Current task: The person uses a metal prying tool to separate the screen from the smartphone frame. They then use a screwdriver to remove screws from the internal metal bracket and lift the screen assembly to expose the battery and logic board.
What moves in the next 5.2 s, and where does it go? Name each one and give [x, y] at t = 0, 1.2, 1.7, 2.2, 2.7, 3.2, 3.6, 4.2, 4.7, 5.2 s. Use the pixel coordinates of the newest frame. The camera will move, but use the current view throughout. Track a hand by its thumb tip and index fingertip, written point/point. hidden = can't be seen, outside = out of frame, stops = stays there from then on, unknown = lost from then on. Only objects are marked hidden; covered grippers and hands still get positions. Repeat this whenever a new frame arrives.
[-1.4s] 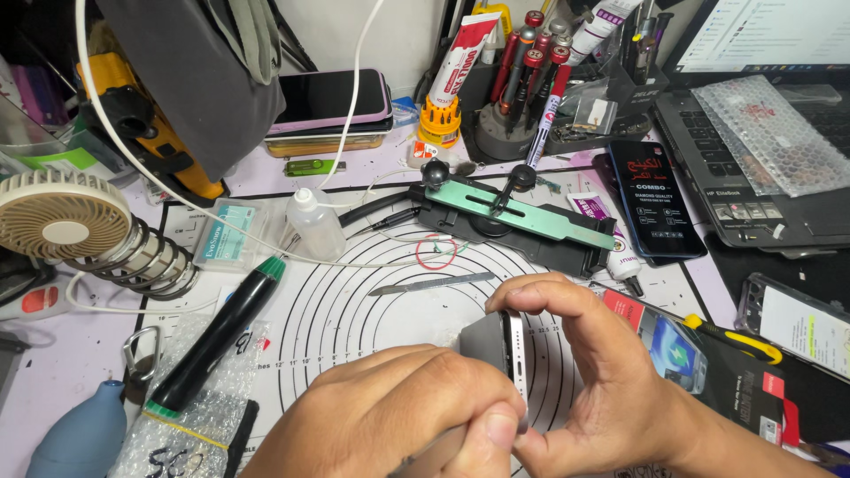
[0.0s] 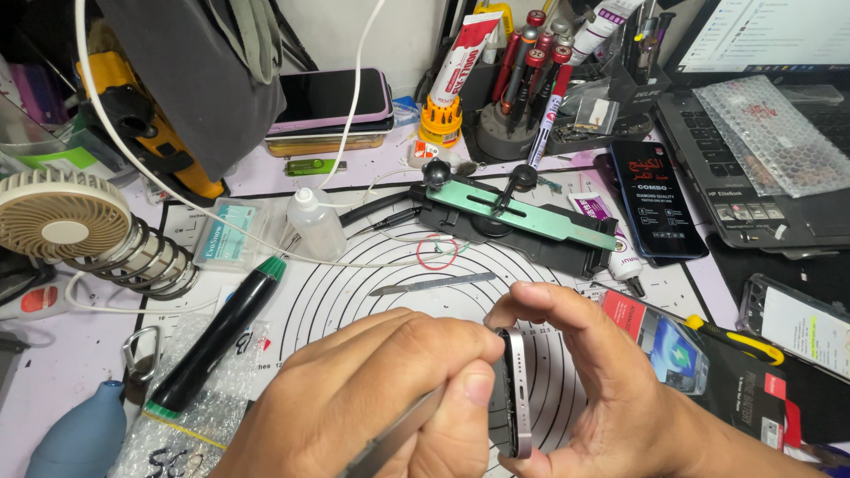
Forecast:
smartphone with black screen and pink frame: [513, 392] [525, 330] [532, 306] [517, 320] [492, 330] [509, 309] [511, 310] [517, 307] [510, 314] [507, 314]
long metal tweezers: [390, 438] [342, 343] [319, 362] stops
thin metal prying pick: hidden outside outside outside [428, 374] [480, 333] [486, 330] [502, 324] [479, 354] hidden
left hand: [473, 373]/[468, 350] [355, 366]/[322, 394] outside outside [419, 394]/[424, 366] [492, 346]/[490, 325] [499, 342]/[493, 315] [512, 334]/[505, 308] [492, 360]/[488, 340] [490, 393]/[509, 345]
right hand: [502, 459]/[516, 295] [567, 347]/[567, 264] [586, 280]/[578, 233] [574, 277]/[561, 240] [544, 276]/[524, 248] [544, 286]/[533, 250] [545, 290]/[536, 252] [546, 293]/[538, 253] [543, 294]/[534, 255] [533, 309]/[529, 256]

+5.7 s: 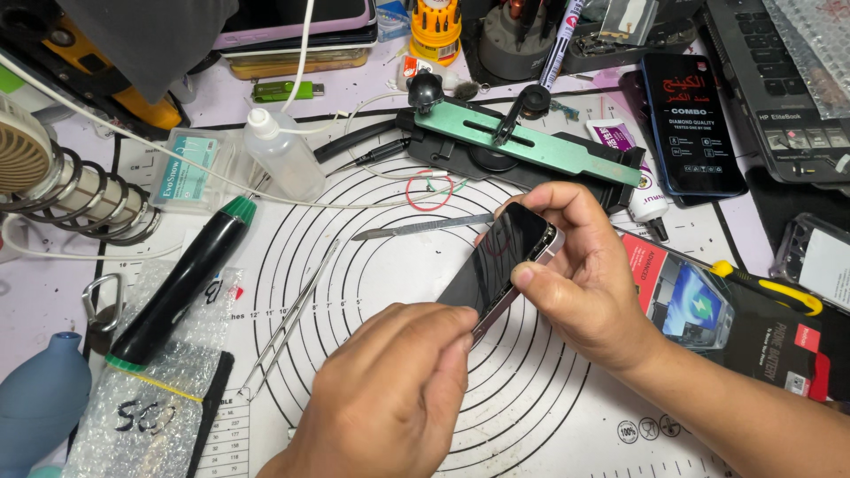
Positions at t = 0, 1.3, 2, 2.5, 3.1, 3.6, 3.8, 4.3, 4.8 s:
smartphone with black screen and pink frame: [493, 274] [485, 279] [481, 289] [478, 289] [479, 292] [477, 290] [475, 293] [476, 292] [473, 300]
left hand: [455, 347]/[456, 319] [451, 363]/[453, 337] [430, 374]/[430, 354] [445, 406]/[445, 375] [421, 385]/[425, 362] [415, 412]/[425, 369] [429, 412]/[429, 375] [422, 437]/[423, 380] [402, 398]/[403, 371]
right hand: [524, 267]/[524, 203] [516, 276]/[517, 205] [514, 279]/[513, 209] [506, 285]/[511, 209] stops

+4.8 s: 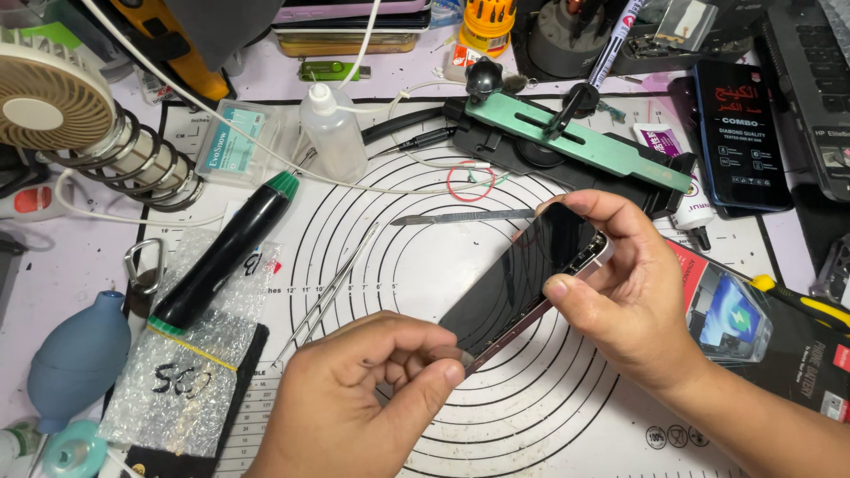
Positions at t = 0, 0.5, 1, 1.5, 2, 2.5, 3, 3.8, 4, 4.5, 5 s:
smartphone with black screen and pink frame: [522, 288] [521, 289] [523, 287] [519, 284] [520, 286] [520, 286] [523, 276] [530, 271] stops
left hand: [451, 376]/[452, 351] [455, 362]/[453, 356] [457, 369]/[453, 362] [454, 410]/[457, 362] [453, 379]/[453, 365] [450, 416]/[453, 369] [500, 351]/[497, 323] [525, 342]/[520, 313] [511, 350]/[514, 319] [516, 354]/[514, 322] [516, 350]/[513, 326]

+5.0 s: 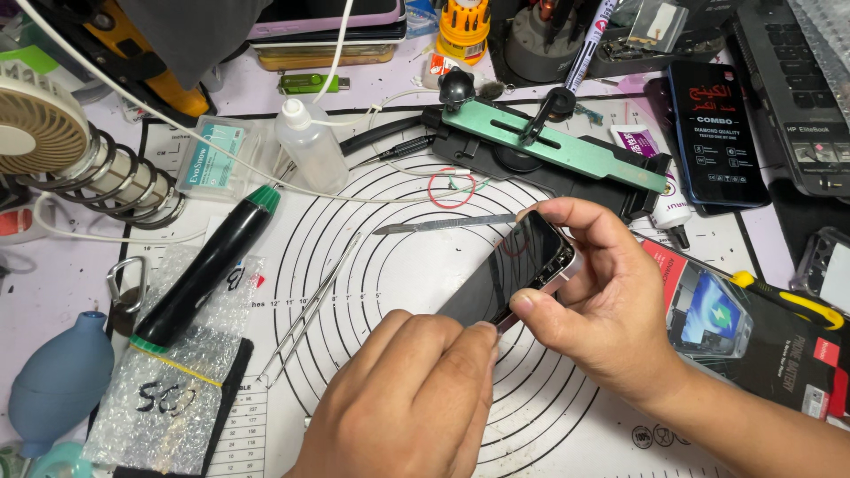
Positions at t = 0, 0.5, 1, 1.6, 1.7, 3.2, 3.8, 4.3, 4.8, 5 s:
smartphone with black screen and pink frame: [502, 279] [501, 280] [502, 282] [501, 293] [496, 313] [517, 368] [530, 374] [537, 375] [521, 389] [521, 386]
thin metal prying pick: hidden hidden hidden [457, 323] [428, 327] hidden hidden hidden hidden [508, 409]
left hand: [483, 361]/[479, 338] [479, 359]/[475, 337] [484, 365]/[481, 335] [445, 358]/[439, 332] [417, 352]/[410, 326] [430, 418]/[413, 395] [516, 439]/[493, 421] [526, 417]/[516, 394] [476, 447]/[471, 422] [489, 435]/[480, 413]
right hand: [525, 295]/[543, 209] [522, 297]/[539, 210] [525, 298]/[543, 210] [525, 309]/[539, 213] [526, 326]/[539, 217] [579, 373]/[575, 343] [582, 389]/[558, 376] [575, 390]/[556, 382] stops

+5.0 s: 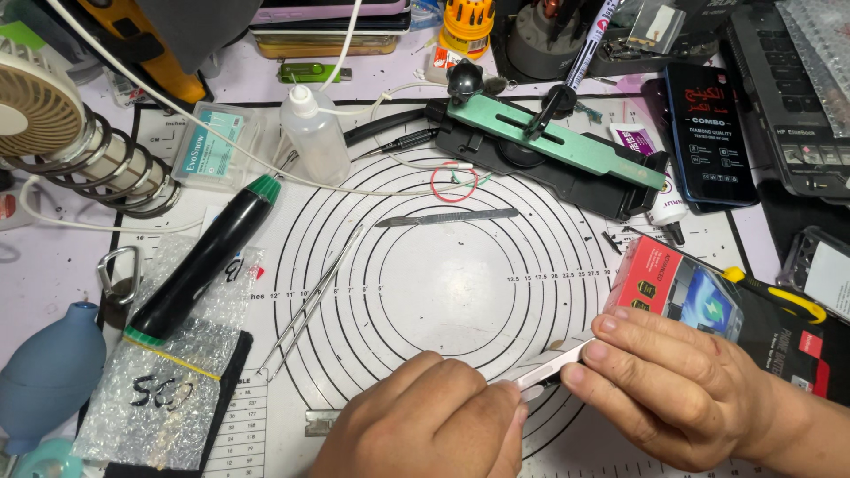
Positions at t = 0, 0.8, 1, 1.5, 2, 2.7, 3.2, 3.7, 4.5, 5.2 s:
smartphone with black screen and pink frame: [537, 372] [528, 371] [515, 373] [508, 377] [507, 379] [513, 382] [513, 383] [508, 381] [515, 382] [516, 389]
thin metal prying pick: [530, 392] [465, 380] [448, 377] [442, 360] [437, 384] [444, 367] [434, 365] [410, 353] [395, 344] [416, 345]
left hand: [511, 417]/[503, 396] [476, 422]/[471, 409] [434, 401]/[421, 393] [427, 394]/[423, 368] [427, 416]/[419, 391] [420, 406]/[420, 365] [420, 406]/[409, 383] [404, 375]/[396, 355] [394, 354]/[378, 376] [421, 364]/[399, 390]
right hand: [590, 377]/[571, 367] [582, 367]/[566, 352] [581, 399]/[561, 323] [570, 407]/[548, 324] [564, 413]/[550, 336] [565, 423]/[549, 339] [566, 412]/[555, 345] [566, 415]/[551, 337] [576, 425]/[546, 330] [566, 439]/[556, 341]

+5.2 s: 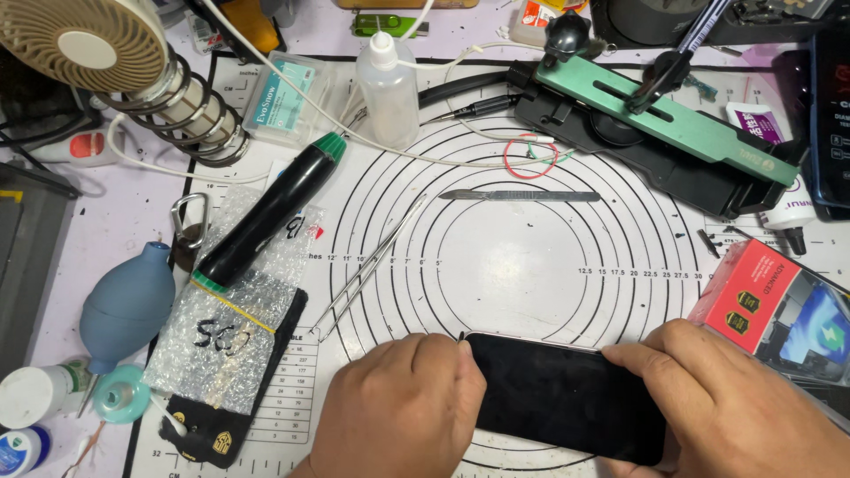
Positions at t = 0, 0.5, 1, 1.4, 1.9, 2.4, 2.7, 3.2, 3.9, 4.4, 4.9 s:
thin metal prying pick: [462, 337] [464, 334] [465, 326] [464, 323] [467, 322] [460, 318] [472, 325] [459, 316] stops
left hand: [466, 359]/[440, 384] [465, 353]/[455, 365] [466, 337]/[452, 360] [468, 334]/[451, 359] [476, 332]/[456, 358] [460, 332]/[445, 375] [472, 338]/[458, 361] [467, 325]/[453, 361] [465, 325]/[450, 356] [454, 331]/[443, 368] [461, 327]/[445, 358]

